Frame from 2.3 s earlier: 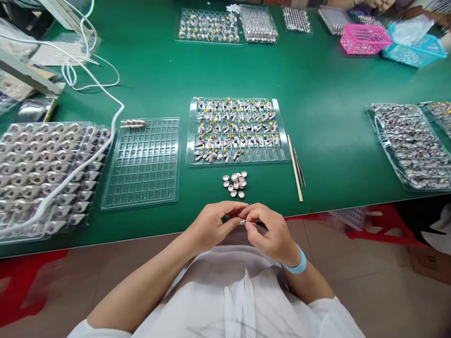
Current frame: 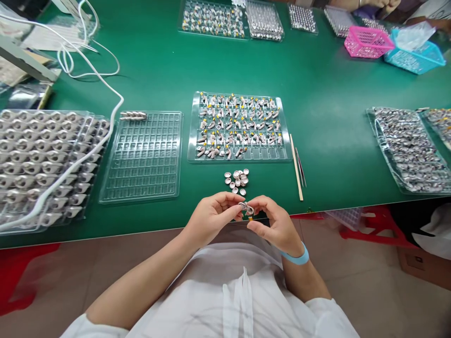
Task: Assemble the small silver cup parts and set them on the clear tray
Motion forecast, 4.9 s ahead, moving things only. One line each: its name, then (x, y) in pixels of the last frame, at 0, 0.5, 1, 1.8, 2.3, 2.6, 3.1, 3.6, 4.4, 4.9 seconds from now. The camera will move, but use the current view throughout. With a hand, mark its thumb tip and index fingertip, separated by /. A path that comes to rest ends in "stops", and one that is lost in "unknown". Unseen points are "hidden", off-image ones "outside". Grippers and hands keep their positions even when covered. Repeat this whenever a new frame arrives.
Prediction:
small round silver cup: (244, 206) (245, 207) (243, 210) (246, 210) (249, 210) (249, 212) (253, 225) (255, 218) hidden hidden
left hand: (246, 207)/(245, 203) (250, 211)/(247, 208) (245, 214)/(244, 213) (247, 210)/(247, 211) (249, 211)/(249, 211) (251, 217)/(250, 195) (253, 216)/(255, 208) (248, 215)/(249, 209) (245, 211)/(252, 208) (248, 213)/(257, 210)
right hand: (249, 221)/(249, 209) (254, 211)/(253, 210) (251, 217)/(251, 216) (256, 213)/(253, 212) (259, 211)/(255, 210) (259, 210)/(256, 209) (258, 212)/(256, 211) (256, 213)/(254, 209) (253, 222)/(250, 219) (258, 224)/(251, 222)

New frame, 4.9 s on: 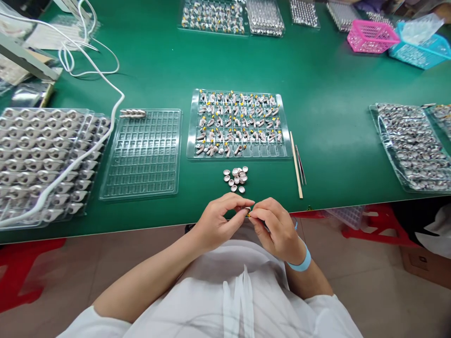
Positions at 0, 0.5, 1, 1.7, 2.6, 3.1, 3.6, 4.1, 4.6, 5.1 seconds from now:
small round silver cup: hidden (244, 220) (247, 224) (252, 228) (244, 222) (244, 221) (249, 221) stops
left hand: (246, 210)/(255, 207) (246, 213)/(253, 207) (248, 216)/(253, 213) (251, 219)/(257, 219) (248, 211)/(251, 212) (245, 210)/(251, 213) (247, 213)/(257, 208) (244, 215)/(258, 210) (242, 214)/(255, 209) (247, 215)/(254, 209)
right hand: (256, 222)/(249, 219) (256, 217)/(253, 218) (257, 216)/(255, 220) (258, 214)/(257, 220) (257, 214)/(251, 211) (251, 214)/(251, 217) stops

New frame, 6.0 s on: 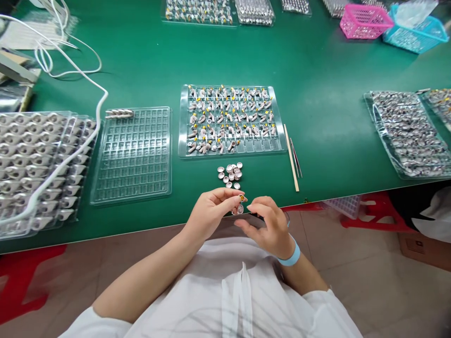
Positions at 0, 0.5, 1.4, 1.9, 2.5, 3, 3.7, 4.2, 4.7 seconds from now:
small silver part with yellow tab: (242, 200) (244, 201) (247, 204) (250, 203) (250, 205) (248, 208) (250, 209) (251, 206) (249, 205)
small round silver cup: (240, 209) (249, 205) (249, 205) (252, 202) (252, 203) (250, 207) (251, 209) (251, 205) (249, 204)
left hand: (242, 197)/(244, 197) (247, 199)/(247, 198) (250, 203)/(250, 202) (250, 204)/(252, 203) (250, 210)/(253, 206) (249, 210)/(250, 208) (250, 209)/(256, 209) (254, 210)/(256, 208) unknown
right hand: (240, 221)/(248, 211) (251, 211)/(250, 206) (253, 210)/(250, 203) (257, 207)/(252, 202) (256, 206)/(253, 201) (253, 210)/(250, 205) (256, 209)/(249, 204) (254, 205)/(251, 205) (251, 214)/(248, 203)

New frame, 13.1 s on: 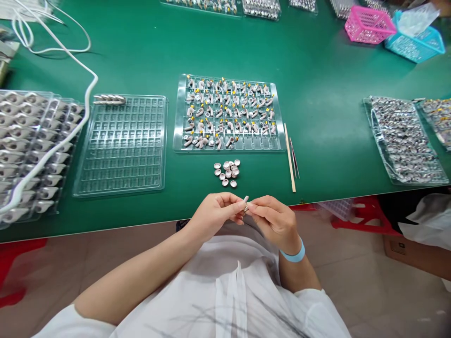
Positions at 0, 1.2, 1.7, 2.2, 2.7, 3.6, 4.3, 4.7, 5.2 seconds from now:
left hand: (250, 204)/(245, 210) (249, 209)/(246, 209) (244, 214)/(248, 207) (243, 216)/(249, 207) (245, 218)/(253, 208) (241, 211)/(252, 208) (247, 211)/(251, 207) stops
right hand: (254, 212)/(245, 210) (252, 213)/(251, 206) (253, 212)/(252, 203) (252, 213)/(252, 205) (254, 212)/(253, 203) (254, 211)/(247, 202) (255, 209)/(250, 205) (255, 204)/(249, 201) (256, 202)/(248, 204)

